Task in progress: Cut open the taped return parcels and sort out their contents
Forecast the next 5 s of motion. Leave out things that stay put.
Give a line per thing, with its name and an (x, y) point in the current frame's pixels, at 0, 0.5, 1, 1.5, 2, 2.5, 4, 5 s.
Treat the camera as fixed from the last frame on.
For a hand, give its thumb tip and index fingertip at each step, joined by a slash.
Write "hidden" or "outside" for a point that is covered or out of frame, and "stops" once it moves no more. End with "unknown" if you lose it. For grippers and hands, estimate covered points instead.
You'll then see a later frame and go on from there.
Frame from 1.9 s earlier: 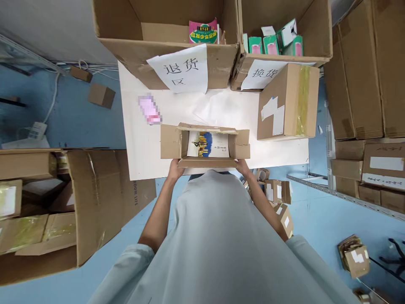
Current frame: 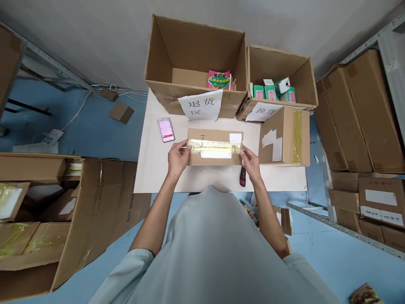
small cardboard parcel with open flaps: (215, 147) (219, 138) (219, 135) (224, 127) (222, 136) (215, 162) (223, 117) (223, 117)
white book with city illustration: hidden hidden hidden (209, 164) (209, 164) hidden (210, 162) (217, 145)
left hand: (191, 144)/(189, 140) (190, 136)/(188, 129) (191, 131)/(189, 128) (188, 125)/(186, 118) (193, 152)/(192, 144) (197, 161)/(195, 159) (199, 165)/(193, 163) (200, 156)/(197, 156)
right hand: (241, 149)/(239, 143) (250, 145)/(250, 136) (249, 141)/(248, 134) (261, 138)/(261, 128) (249, 149)/(246, 152) (234, 161)/(233, 163) (220, 167)/(224, 171) (250, 149)/(246, 148)

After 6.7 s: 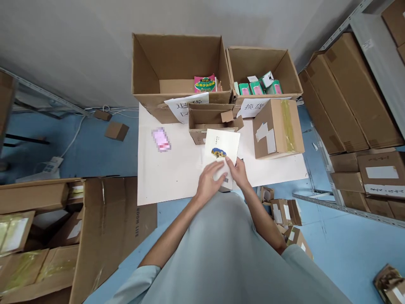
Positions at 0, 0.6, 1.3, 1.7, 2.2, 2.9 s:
white book with city illustration: (220, 157) (222, 153) (198, 78) stops
left hand: (222, 171)/(222, 163) (206, 162)/(204, 156) (177, 80)/(175, 76) (179, 118)/(179, 120) (210, 162)/(207, 154) (210, 153)/(210, 155)
right hand: (226, 156)/(223, 159) (234, 150)/(228, 150) (216, 95)/(219, 84) (244, 114)/(243, 117) (218, 158)/(228, 151) (210, 156)/(214, 146)

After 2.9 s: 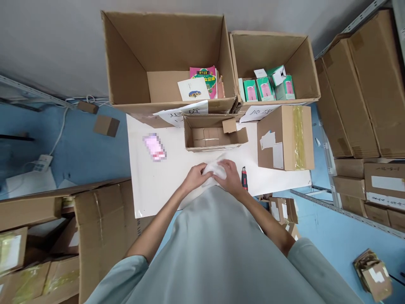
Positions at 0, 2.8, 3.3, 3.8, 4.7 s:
small cardboard parcel with open flaps: (214, 133) (323, 252) (342, 285) (308, 215) hidden
clear plastic wrapping: (215, 171) (330, 254) (359, 299) hidden hidden
long cardboard parcel with yellow tape: (286, 138) (286, 138) (286, 138) (286, 138) (280, 161)
left hand: (212, 173)/(211, 173) (318, 235)/(322, 227) (341, 264)/(341, 258) (313, 206)/(312, 202) (279, 175)/(273, 160)
right hand: (212, 174)/(215, 162) (347, 299)/(322, 279) unknown

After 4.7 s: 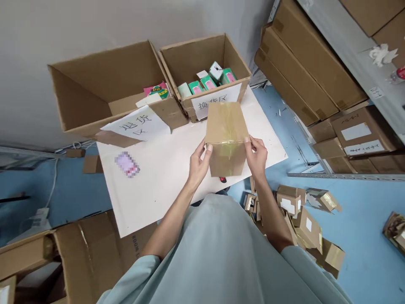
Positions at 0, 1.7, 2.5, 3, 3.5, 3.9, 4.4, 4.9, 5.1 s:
long cardboard parcel with yellow tape: (226, 138) (167, 177) (180, 177) (170, 170) (169, 173) (168, 174) (183, 167) (167, 176) (152, 179)
left hand: (211, 146)/(211, 137) (152, 205)/(153, 199) (158, 203)/(163, 198) (147, 200)/(150, 190) (134, 187)/(143, 183) (137, 192)/(135, 184) (179, 198)/(166, 177) (145, 195)/(139, 184) (126, 198)/(126, 192)
right hand: (245, 139)/(243, 136) (203, 172)/(202, 168) (212, 179)/(212, 177) (209, 171)/(209, 168) unknown

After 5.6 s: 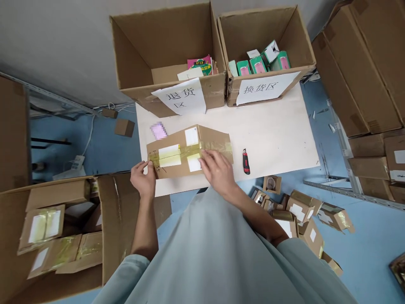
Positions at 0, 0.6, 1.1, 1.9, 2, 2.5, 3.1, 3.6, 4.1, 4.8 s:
long cardboard parcel with yellow tape: (189, 152) (206, 144) (207, 146) (206, 148) (206, 149) (200, 155) (192, 163) (191, 164) (193, 161) (200, 159)
red and black utility knife: (246, 161) (246, 161) (246, 161) (251, 157) (254, 154) (254, 158) (192, 166) (183, 168) (177, 161) (215, 154)
left hand: (151, 162)/(152, 163) (178, 152)/(171, 150) (179, 154)/(172, 153) (177, 157)/(173, 153) (175, 157)/(173, 154) (172, 163)/(173, 157) (171, 170)/(173, 163) (172, 170)/(174, 163) (171, 169)/(174, 161) (170, 166)/(172, 160)
right hand: (200, 161)/(195, 150) (242, 143)/(240, 143) (243, 146)/(242, 146) (247, 150)/(248, 153) (251, 145)/(250, 149) (250, 151)/(251, 152) (184, 169)/(188, 164) (175, 170)/(183, 165) (176, 163)/(180, 162) (216, 155)/(216, 158)

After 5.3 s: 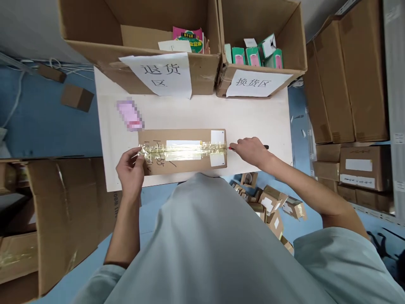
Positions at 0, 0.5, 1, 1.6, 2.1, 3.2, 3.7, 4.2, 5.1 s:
long cardboard parcel with yellow tape: (183, 151) (182, 147) (174, 148) (211, 142) (197, 144) (191, 145) (196, 144) (203, 140) (206, 141)
red and black utility knife: (244, 148) (231, 149) (223, 156) (252, 137) (216, 149) (172, 162) (177, 173) (206, 165) (248, 154)
left hand: (143, 155)/(141, 149) (158, 153)/(151, 142) (130, 152)/(126, 141) (184, 150)/(180, 143) (165, 135)/(168, 126) (169, 139)/(172, 130) (166, 135)/(171, 127) (177, 151)/(165, 130) (234, 141)/(235, 140)
right hand: (239, 148)/(234, 150) (227, 148)/(221, 147) (222, 148)/(218, 153) (246, 136)/(244, 139) (208, 149)/(212, 145) (174, 173)/(180, 154) (183, 190)/(185, 170) unknown

